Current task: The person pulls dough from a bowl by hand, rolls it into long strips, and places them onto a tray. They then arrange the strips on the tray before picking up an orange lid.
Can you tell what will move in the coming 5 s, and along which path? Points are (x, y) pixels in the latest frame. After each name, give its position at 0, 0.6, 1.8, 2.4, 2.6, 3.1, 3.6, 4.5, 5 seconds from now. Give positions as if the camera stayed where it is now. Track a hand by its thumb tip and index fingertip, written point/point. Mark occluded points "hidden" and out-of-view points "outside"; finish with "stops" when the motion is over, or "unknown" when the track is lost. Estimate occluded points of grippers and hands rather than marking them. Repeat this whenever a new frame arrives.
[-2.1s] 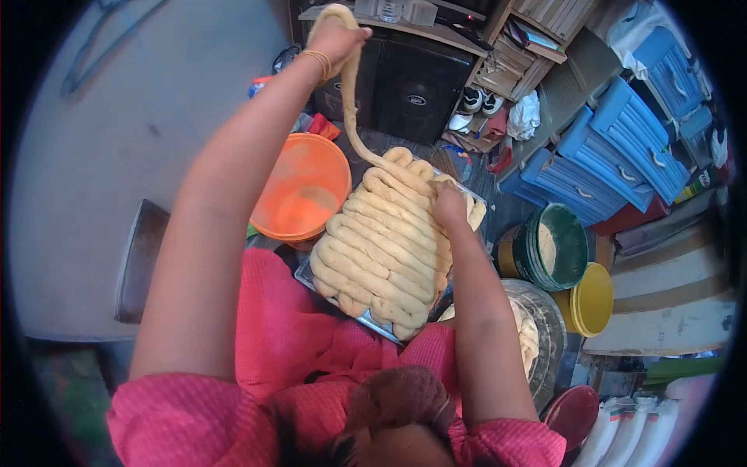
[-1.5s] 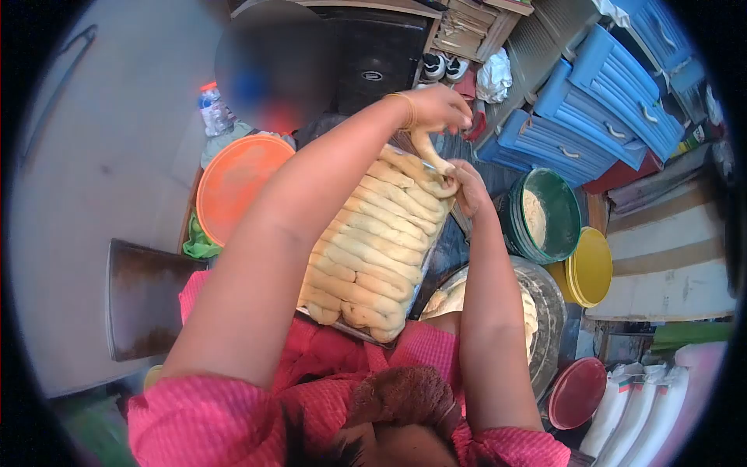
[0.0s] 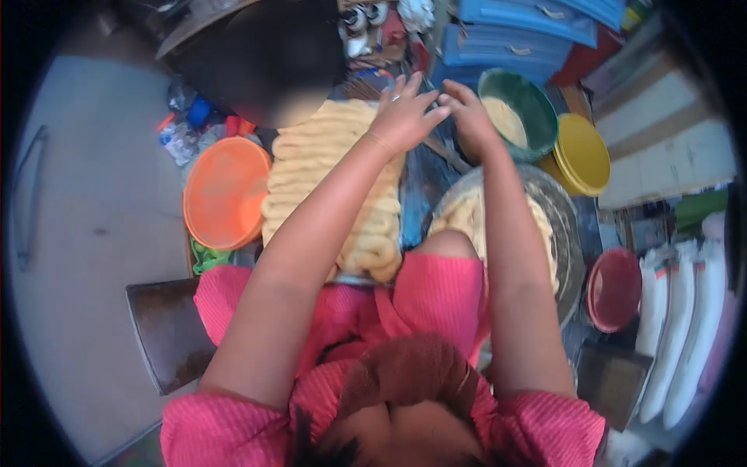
long dough strip: hidden (533, 293) (551, 246) (535, 242) (548, 247) (494, 236) (478, 237) (555, 236) (567, 245)
left hand: (445, 115)/(433, 95) (514, 275)/(512, 255) (581, 224)/(571, 213) (567, 205)/(566, 217) (581, 235)/(573, 227) (539, 192)/(521, 170) (547, 202)/(532, 181) (579, 236)/(576, 227) (709, 180)/(694, 172)
right hand: (442, 103)/(442, 90) (524, 301)/(538, 300) (553, 273)/(566, 247) (572, 222)/(585, 207) (584, 232)/(576, 214) (483, 282)/(489, 273) (445, 270)/(455, 252) (560, 274)/(572, 255) (501, 274)/(510, 272)

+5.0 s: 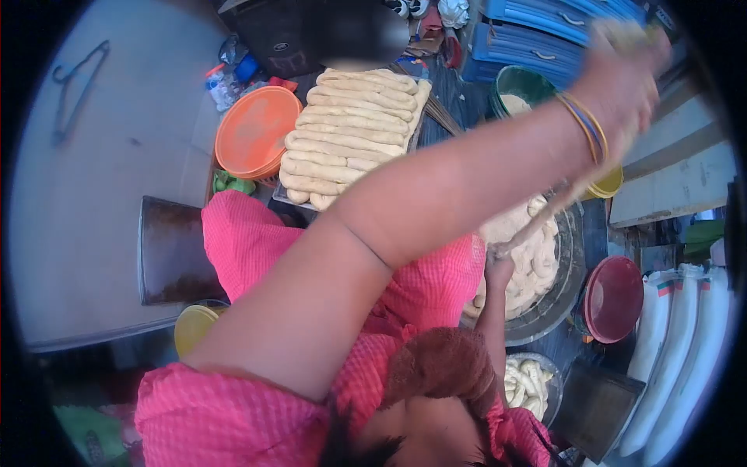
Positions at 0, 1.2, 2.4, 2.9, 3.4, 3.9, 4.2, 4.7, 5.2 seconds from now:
long dough strip: (558, 203) (394, 150) (373, 154) (374, 132) (370, 136) stops
left hand: (649, 59)/(642, 70) (344, 182)/(350, 133) (402, 97)/(392, 85) (353, 138)/(353, 117) (306, 173)/(310, 159) (311, 183)/(310, 178) (310, 176)/(310, 173) (254, 139)/(246, 148) (259, 170)/(257, 169)
right hand: (496, 243)/(505, 245) (434, 98)/(430, 84) (368, 204)/(364, 183) (350, 180)/(354, 175) (234, 294)/(244, 289) (221, 313)/(216, 320) (209, 298)/(207, 301) (293, 199)/(298, 186) (312, 201)/(313, 184)

